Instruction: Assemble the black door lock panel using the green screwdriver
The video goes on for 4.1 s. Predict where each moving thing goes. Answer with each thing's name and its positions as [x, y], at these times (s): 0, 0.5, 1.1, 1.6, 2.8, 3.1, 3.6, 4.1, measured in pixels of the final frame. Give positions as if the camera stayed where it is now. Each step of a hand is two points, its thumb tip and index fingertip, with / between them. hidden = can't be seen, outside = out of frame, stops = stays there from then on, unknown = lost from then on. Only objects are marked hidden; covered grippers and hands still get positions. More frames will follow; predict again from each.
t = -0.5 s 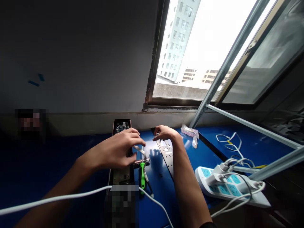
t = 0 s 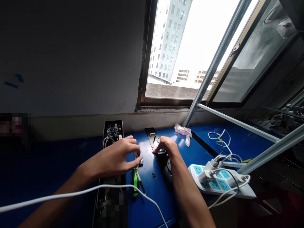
black metal back plate: [161, 157] [154, 150] [134, 133] [124, 137] [104, 148] [99, 153] [94, 159] [100, 165]
white wrapped lock cable: [138, 172] [133, 154] [106, 127] [124, 132] [97, 162] [97, 162] [94, 166] [126, 140]
left hand: [143, 160]/[138, 163] [136, 142]/[138, 139] [102, 123]/[107, 125] [109, 119]/[114, 116] [103, 114]/[106, 122] [108, 120]/[105, 127] [111, 124]/[103, 132] [111, 128]/[109, 134]

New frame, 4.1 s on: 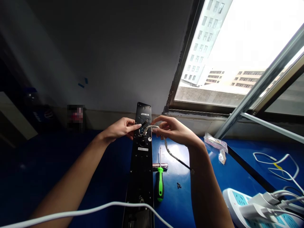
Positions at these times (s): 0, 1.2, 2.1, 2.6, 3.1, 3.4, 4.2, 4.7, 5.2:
black metal back plate: [142, 160] [142, 168] [142, 173] [142, 175] [141, 177] [141, 178] [141, 178] [142, 179] [142, 176]
white wrapped lock cable: [165, 142] [154, 135] [169, 150] [162, 150] [161, 151] [157, 154] [161, 154] [162, 153] [154, 170]
left hand: [146, 126]/[141, 131] [142, 140]/[144, 133] [143, 145]/[147, 137] [142, 148]/[141, 141] [143, 150]/[133, 145] [138, 152]/[132, 148] [143, 146]/[145, 140] [146, 144]/[146, 144] [145, 143]/[143, 142]
right hand: [152, 131]/[151, 127] [147, 138]/[142, 134] [148, 149]/[144, 133] [142, 144]/[141, 144] [141, 143]/[140, 144] [140, 146]/[138, 145] [144, 149]/[144, 141] [145, 150]/[152, 139] [149, 140]/[152, 140]

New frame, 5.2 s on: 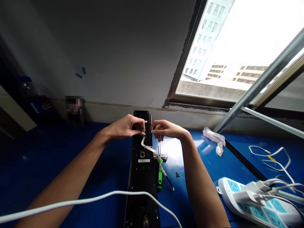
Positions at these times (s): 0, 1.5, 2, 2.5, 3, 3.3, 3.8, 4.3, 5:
black metal back plate: [143, 166] [142, 166] [142, 167] [141, 167] [141, 167] [141, 167] [141, 167] [142, 164] [144, 157]
left hand: [146, 135]/[144, 134] [146, 135]/[145, 134] [147, 136]/[146, 134] [139, 138]/[134, 137] [139, 144]/[130, 141] [139, 145]/[128, 141] [140, 143]/[127, 139] [142, 142]/[143, 137] [147, 132]/[140, 132]
right hand: [150, 132]/[152, 132] [152, 131]/[151, 120] [148, 135]/[156, 128] [143, 134]/[142, 132] [142, 133]/[144, 133] [141, 133]/[146, 132] [146, 134]/[153, 133] [144, 136]/[145, 119] [156, 144]/[160, 142]

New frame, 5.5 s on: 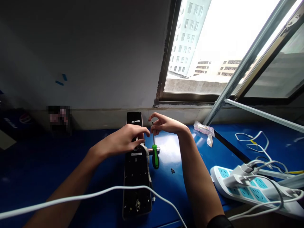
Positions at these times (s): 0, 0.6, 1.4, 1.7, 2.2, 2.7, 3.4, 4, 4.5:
green and black screwdriver: [155, 151] [155, 133] [177, 124] [194, 127] [190, 144] [186, 143] [175, 113] [170, 109] [167, 105]
small black screw: hidden hidden hidden hidden hidden hidden [146, 139] [142, 132] [141, 131]
left hand: [146, 140]/[151, 137] [145, 133]/[142, 133] [160, 140]/[160, 133] [173, 163]/[174, 160] [171, 172]/[172, 174] unknown
right hand: [151, 128]/[150, 122] [148, 123]/[147, 120] [174, 119]/[173, 108] [187, 118]/[184, 112] [182, 140]/[182, 135] [178, 136]/[179, 132] [172, 110]/[173, 100] [172, 103]/[174, 93] [167, 99]/[171, 86]

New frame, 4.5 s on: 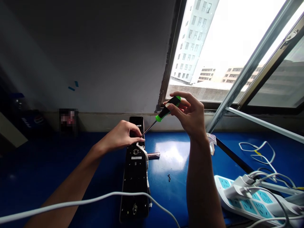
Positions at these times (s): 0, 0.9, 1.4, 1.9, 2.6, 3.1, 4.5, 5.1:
green and black screwdriver: [162, 114] [145, 113] [145, 113] [147, 113] [147, 115] stops
left hand: [146, 140]/[143, 140] [140, 139]/[145, 131] [138, 138]/[145, 130] [137, 137]/[143, 129] [138, 135]/[140, 135] [138, 136]/[140, 135] [139, 134]/[140, 134] [140, 134]/[140, 134]
right hand: [166, 107]/[170, 95] [145, 119]/[140, 100] [145, 119]/[139, 101] [142, 117]/[142, 99] [149, 108]/[145, 98] [146, 110]/[145, 101] [146, 109]/[146, 99] [145, 111]/[143, 98]

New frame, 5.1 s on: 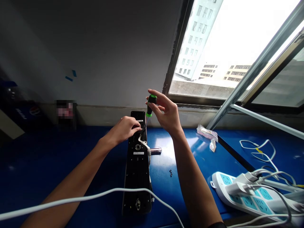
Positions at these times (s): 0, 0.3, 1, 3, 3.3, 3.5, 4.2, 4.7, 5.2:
green and black screwdriver: [150, 110] [150, 109] [149, 106] [175, 141] [173, 141] [175, 138] [176, 134] [181, 124] [164, 118]
small black screw: hidden hidden hidden hidden [173, 169] [175, 168] [170, 165] [163, 154] [142, 146]
right hand: [150, 104]/[148, 90] [149, 107]/[149, 90] [148, 113]/[147, 92] [174, 144]/[169, 128] [173, 143]/[168, 127] [173, 140]/[170, 124] [174, 136]/[172, 121] [178, 125]/[181, 107] [161, 118]/[171, 101]

